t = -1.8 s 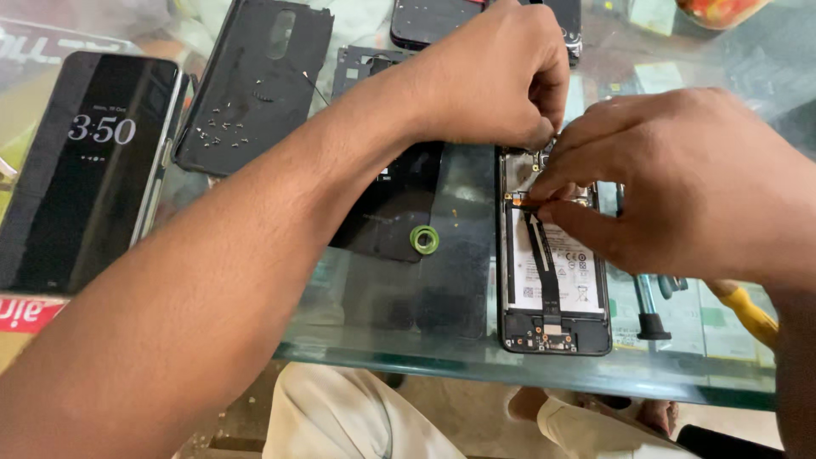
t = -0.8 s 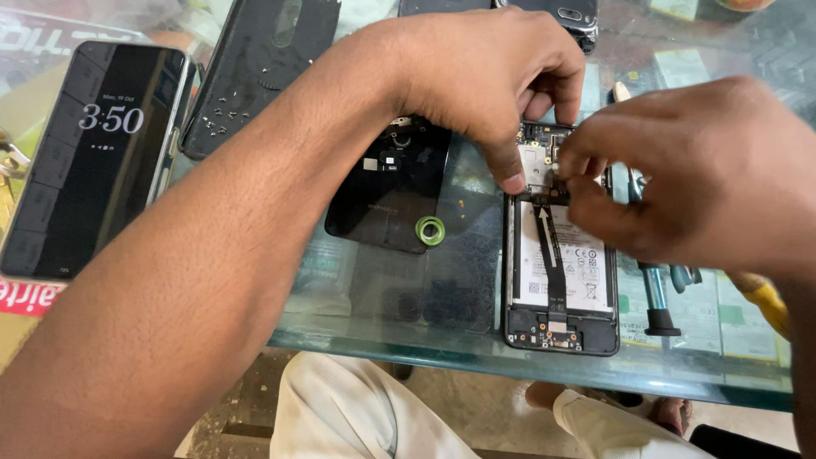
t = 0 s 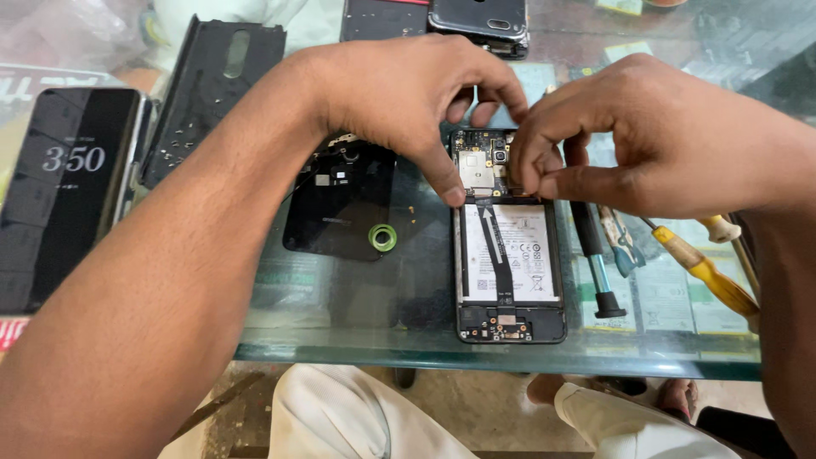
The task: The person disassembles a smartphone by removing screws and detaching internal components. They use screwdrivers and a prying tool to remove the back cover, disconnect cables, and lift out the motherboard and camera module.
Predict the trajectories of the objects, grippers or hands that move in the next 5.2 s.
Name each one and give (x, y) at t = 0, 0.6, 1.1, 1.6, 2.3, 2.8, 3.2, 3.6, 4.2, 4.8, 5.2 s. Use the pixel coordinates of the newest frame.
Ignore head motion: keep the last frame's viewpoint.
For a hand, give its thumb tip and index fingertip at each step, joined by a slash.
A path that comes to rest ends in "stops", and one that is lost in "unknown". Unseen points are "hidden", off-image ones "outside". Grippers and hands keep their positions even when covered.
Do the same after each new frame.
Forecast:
black and teal precision screwdriver: (592, 245) (592, 245) (592, 245) (592, 245) (592, 245) (592, 245) (592, 245) (592, 245) (592, 245) (604, 207) (637, 63)
yellow-handled screwdriver: (694, 263) (694, 263) (694, 263) (694, 263) (694, 263) (694, 263) (694, 263) (709, 274) (699, 258) (712, 262) (712, 262)
left hand: (442, 207)/(518, 121) (431, 218)/(533, 122) (443, 219)/(530, 157) (443, 218)/(532, 156) (447, 220)/(530, 167) (440, 216)/(526, 156) (451, 216)/(549, 121) (452, 218)/(541, 119) (448, 219)/(540, 122) (446, 214)/(537, 117) (451, 214)/(536, 117)
right hand: (550, 187)/(530, 180) (559, 178)/(549, 179) (520, 220)/(514, 192) (509, 226)/(505, 184) (508, 229)/(500, 186) (518, 226)/(494, 189) (634, 156)/(634, 147) (639, 208)/(633, 180) (630, 187)/(614, 145) (607, 200)/(569, 178) (578, 118)/(592, 68)

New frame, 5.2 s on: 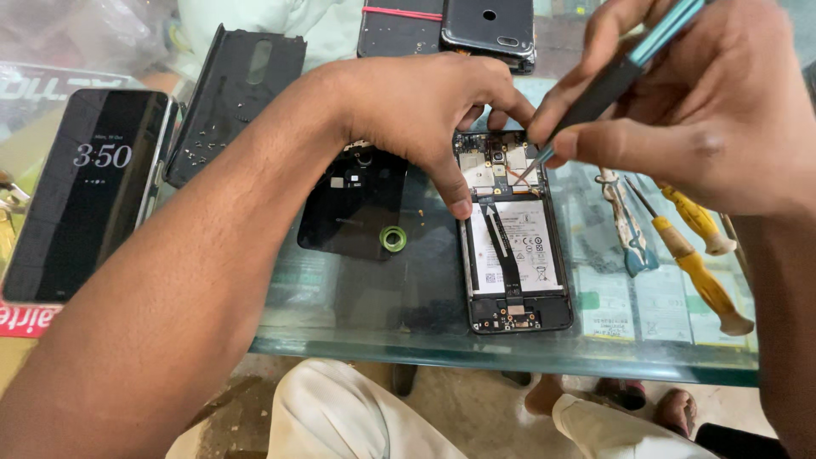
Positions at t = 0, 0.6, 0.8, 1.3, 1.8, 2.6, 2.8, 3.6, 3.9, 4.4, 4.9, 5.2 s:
black and teal precision screwdriver: (612, 83) (589, 128) (588, 125) (583, 114) (579, 111) (578, 78) (613, 114) (581, 172) (643, 189) (667, 63) (661, 46) (662, 36)
black flex cable with white arrow: (504, 250) (504, 250) (504, 250) (504, 250) (504, 250) (504, 250) (504, 250) (514, 248) (563, 257) (533, 179) (470, 106) (356, 69)
left hand: (451, 218)/(533, 128) (443, 220)/(530, 132) (441, 218)/(533, 127) (435, 221)/(523, 136) (435, 221)/(535, 140) (446, 218)/(532, 120) (436, 216)/(518, 128) (441, 213)/(530, 133) (476, 230)/(533, 127) (490, 192)/(537, 112) (473, 125)/(492, 69) (381, 81)/(390, 61)
right hand: (570, 130)/(582, 85) (532, 176)/(542, 149) (536, 174)/(533, 149) (528, 155)/(520, 141) (532, 146)/(522, 139) (578, 67)/(552, 81) (534, 164)/(526, 139) (530, 235)/(526, 194) (564, 259)/(565, 212) (582, 129)/(583, 94) (565, 60)/(580, 34) (581, 47)/(596, 38)

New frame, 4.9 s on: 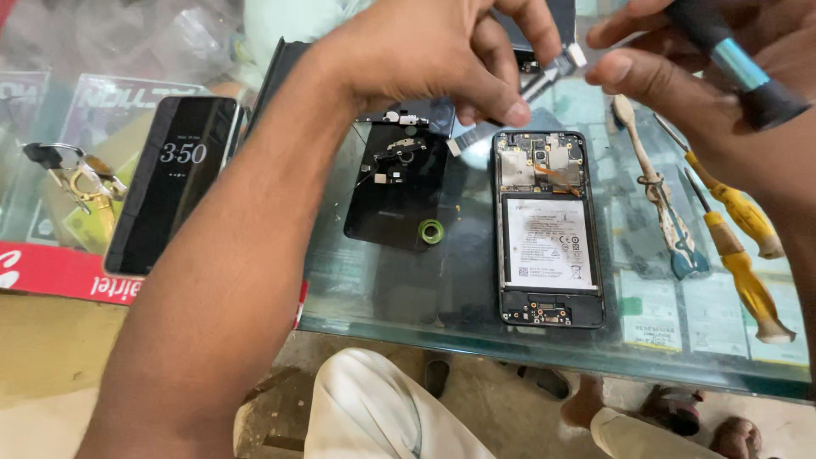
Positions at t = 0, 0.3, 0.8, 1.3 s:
black and teal precision screwdriver: (714, 38) (712, 29) (711, 38) (759, 42)
black flex cable with white arrow: (514, 105) (404, 73) (412, 112) hidden
left hand: (516, 124)/(537, 68) (426, 84)/(434, 65) (446, 98)/(428, 77) (527, 178)/(554, 148)
right hand: (613, 58)/(629, 31) (630, 43)/(647, 34) (641, 33)/(638, 30) (714, 31)/(638, 37)

